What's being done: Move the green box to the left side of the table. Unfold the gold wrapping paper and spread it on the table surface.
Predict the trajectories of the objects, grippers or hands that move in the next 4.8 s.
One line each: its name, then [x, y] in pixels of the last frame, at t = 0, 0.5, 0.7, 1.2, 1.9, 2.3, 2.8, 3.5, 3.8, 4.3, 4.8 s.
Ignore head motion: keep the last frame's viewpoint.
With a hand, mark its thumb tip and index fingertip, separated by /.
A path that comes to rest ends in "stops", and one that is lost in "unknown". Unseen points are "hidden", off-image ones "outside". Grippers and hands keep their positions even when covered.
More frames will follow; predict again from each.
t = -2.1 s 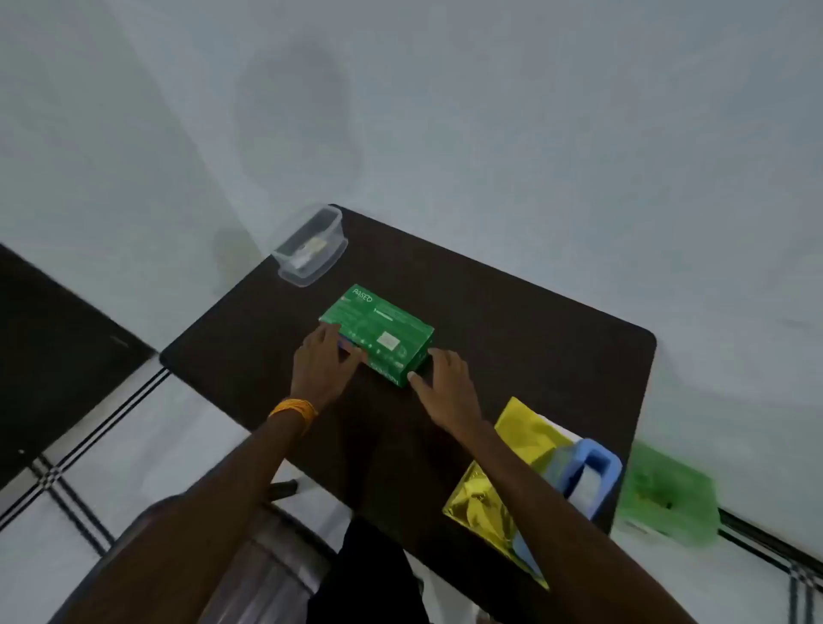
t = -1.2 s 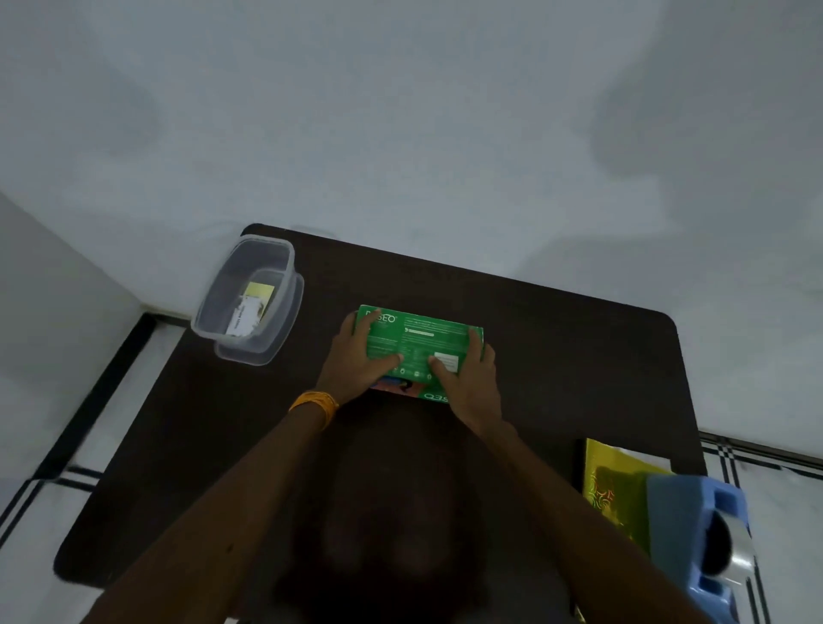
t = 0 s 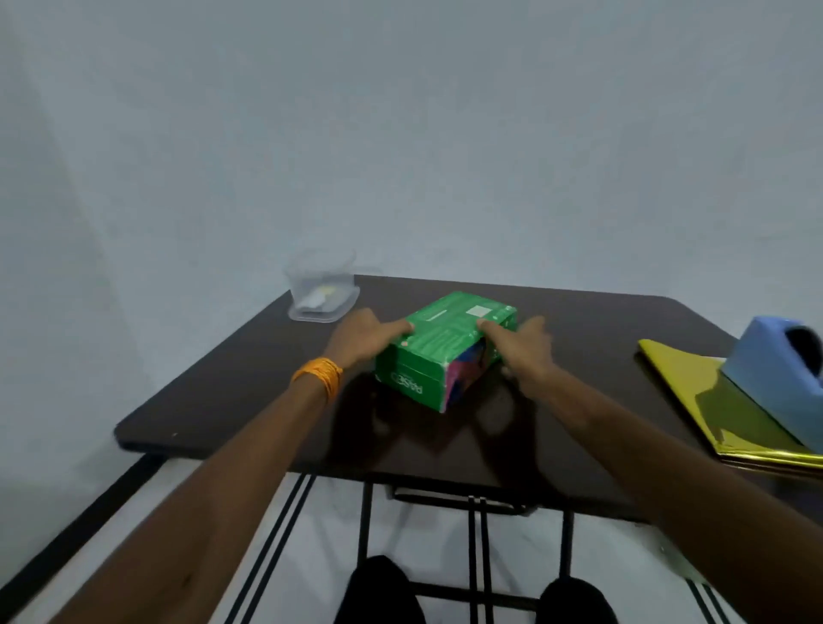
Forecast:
green tissue box: [446, 347] [298, 350] [265, 348] [271, 343] stops
gold wrapping paper: [720, 407] [720, 407] [720, 407] [720, 407] [720, 407] [725, 410] [598, 372] [602, 374] [536, 346] [503, 354] [517, 329]
blue tape dispenser: [779, 376] [779, 376] [779, 376] [779, 376] [779, 376] [794, 378] [730, 365] stops
left hand: [415, 328]/[376, 343] [263, 336]/[268, 349] [224, 333]/[236, 344] [333, 282]/[331, 270] [695, 364]/[665, 366] [703, 389]/[680, 382] [549, 359]/[544, 359] [587, 331]/[573, 332] [462, 316]/[449, 317] [420, 320]/[416, 325] [404, 328]/[408, 325]
right hand: [476, 318]/[513, 329] [318, 331]/[324, 344] [284, 325]/[290, 343] [406, 308]/[429, 299] [811, 381]/outside [813, 390]/outside [736, 371]/[778, 370] [667, 330]/[660, 338] [579, 342]/[589, 338] [555, 330]/[557, 330] [589, 302]/[600, 293]

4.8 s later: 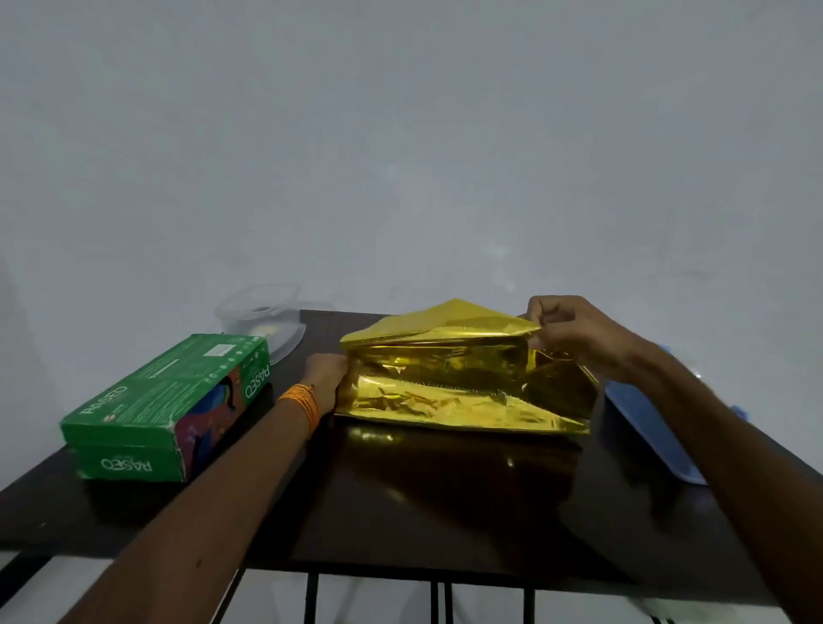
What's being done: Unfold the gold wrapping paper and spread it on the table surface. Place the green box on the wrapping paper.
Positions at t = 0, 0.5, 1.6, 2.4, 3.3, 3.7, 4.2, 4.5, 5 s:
green tissue box: [170, 403] [170, 403] [170, 403] [170, 403] [354, 352] [456, 354] [446, 365] [446, 370] [451, 376]
gold wrapping paper: [457, 376] [461, 453] [439, 439] [449, 436] [449, 436] [449, 436] [449, 436] [449, 436] [448, 445]
left hand: [345, 371]/[347, 369] [357, 374]/[359, 372] [393, 359]/[379, 356] [353, 346]/[340, 319] [328, 376]/[336, 308] [427, 362]/[410, 336] [420, 367]/[408, 346] [410, 340]/[401, 343] [370, 333]/[363, 333]
right hand: [526, 348]/[537, 339] [535, 331]/[514, 367] [471, 362]/[490, 364] [401, 348]/[420, 343] [398, 305]/[401, 330] [506, 326]/[505, 348] [492, 343]/[499, 369] [497, 336]/[502, 368] [502, 336]/[505, 347]

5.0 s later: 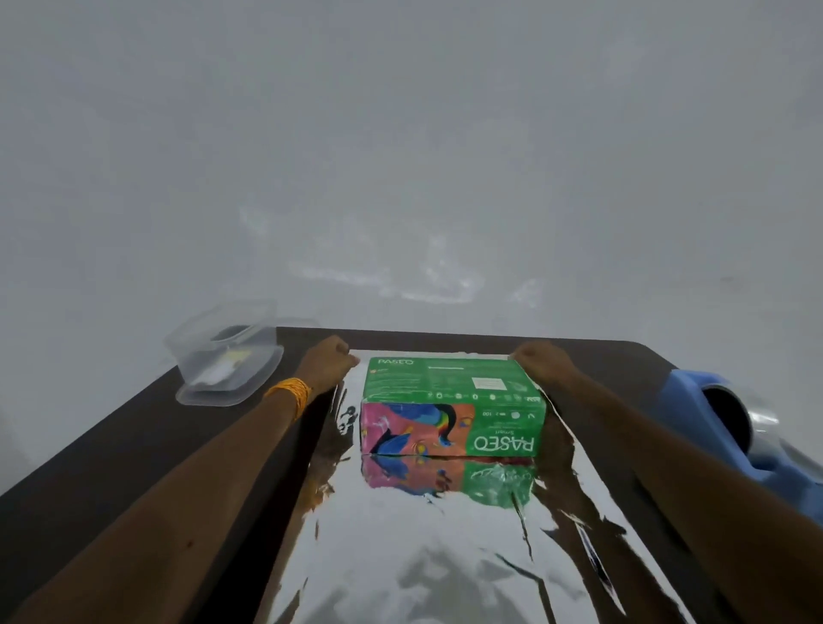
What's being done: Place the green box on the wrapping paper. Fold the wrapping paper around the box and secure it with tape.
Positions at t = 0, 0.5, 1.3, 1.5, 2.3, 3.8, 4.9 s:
green tissue box: [450, 408] [450, 408] [450, 408] [450, 408] [456, 431] [454, 445] [452, 445]
left hand: [357, 359]/[349, 358] [380, 368]/[373, 372] [368, 355]/[380, 296] [453, 403]/[448, 341] [440, 421]/[443, 386] [452, 412]/[449, 405] [452, 419]/[455, 397]
right hand: [513, 359]/[516, 372] [490, 367]/[492, 357] [568, 384]/[556, 382] [583, 386]/[560, 392] [479, 422]/[473, 392] [483, 437]/[484, 411] [470, 419]/[470, 396]

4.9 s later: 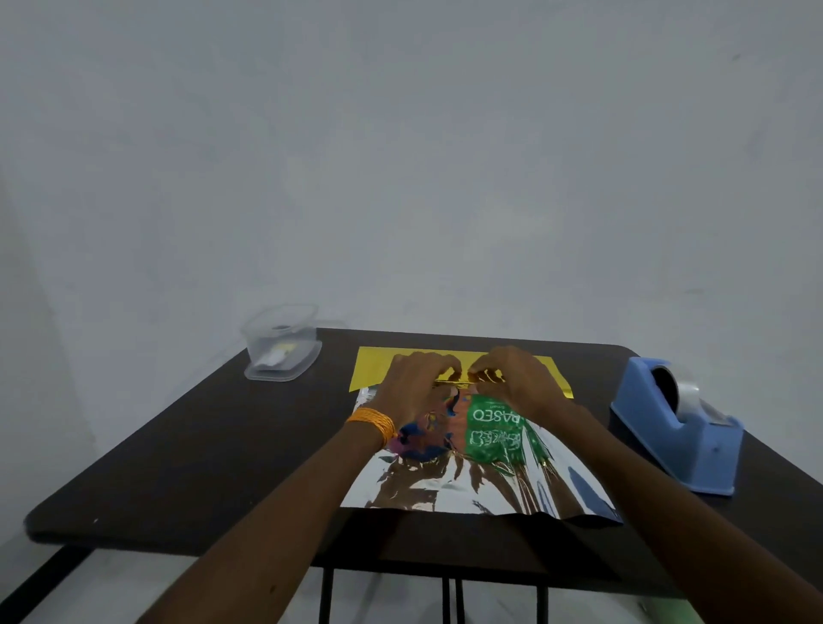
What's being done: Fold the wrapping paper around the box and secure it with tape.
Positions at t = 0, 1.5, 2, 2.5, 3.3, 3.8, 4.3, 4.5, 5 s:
blue tape dispenser: [676, 423] [676, 423] [676, 423] [676, 423] [676, 423] [676, 423] [676, 423] [676, 423] [708, 441]
left hand: [456, 385]/[459, 369] [465, 378]/[469, 371] [467, 377]/[467, 371] [467, 372]/[468, 363] [467, 376]/[469, 365] [410, 385]/[414, 369] [424, 359]/[425, 353] [466, 380]/[464, 371] [463, 381]/[463, 379]
right hand: [470, 386]/[471, 370] [477, 390]/[476, 381] [554, 363]/[559, 378] [529, 369]/[535, 379] [491, 380]/[491, 363] [480, 388]/[478, 377] [479, 390]/[478, 377] [481, 388]/[479, 376] [622, 380]/[643, 365]

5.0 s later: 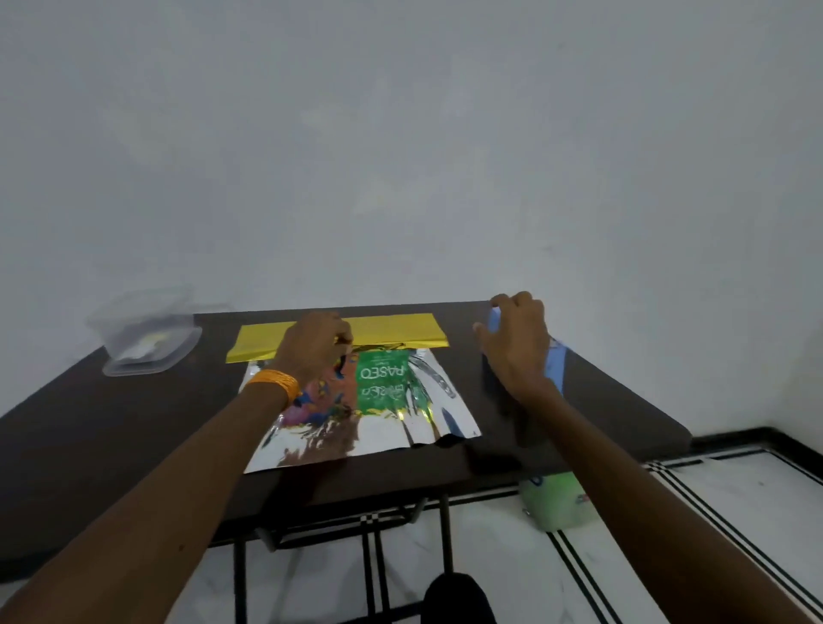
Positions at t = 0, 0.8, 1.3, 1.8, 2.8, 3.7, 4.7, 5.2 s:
gold wrapping paper: [354, 401] [355, 401] [349, 402] [349, 404] [342, 399] [331, 400] [333, 398] [336, 396]
blue tape dispenser: [543, 363] [509, 355] stops
piece of clear tape: hidden hidden hidden [521, 353] [381, 352] [343, 356] [354, 355] hidden
left hand: [348, 344]/[347, 342] [348, 347]/[347, 347] [347, 345]/[346, 347] [347, 344]/[346, 346] [343, 347]/[346, 342] [340, 353]/[346, 340] [340, 362]/[345, 343] [343, 356]/[345, 341]
right hand: [479, 324]/[495, 310] [520, 338]/[536, 348] [522, 335]/[529, 340] [520, 356]/[524, 362] [387, 359]/[386, 363] [347, 358]/[350, 366] [353, 371]/[371, 376] [371, 416]/[387, 407]

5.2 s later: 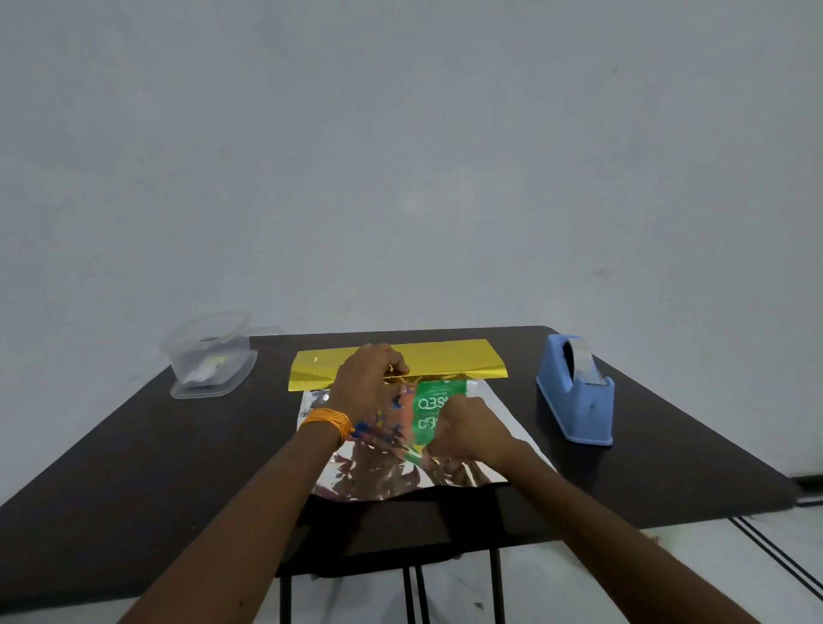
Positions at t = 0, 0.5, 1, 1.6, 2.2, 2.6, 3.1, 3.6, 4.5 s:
piece of clear tape: hidden hidden hidden [598, 385] [595, 388] [466, 378] [445, 381] [444, 381] hidden
left hand: [402, 385]/[403, 369] [511, 378]/[497, 361] [596, 407]/[572, 395] [600, 409]/[577, 400] [543, 404]/[537, 374] [429, 367]/[422, 349] [421, 373]/[418, 363] [422, 375]/[417, 365] [422, 374]/[416, 370]
right hand: [432, 449]/[448, 440] [610, 365]/[637, 393] [584, 361]/[595, 370] [599, 393]/[608, 406] [598, 388]/[604, 403] [468, 387]/[456, 372] [442, 381]/[434, 343] [441, 377]/[436, 333] [482, 377]/[499, 344]

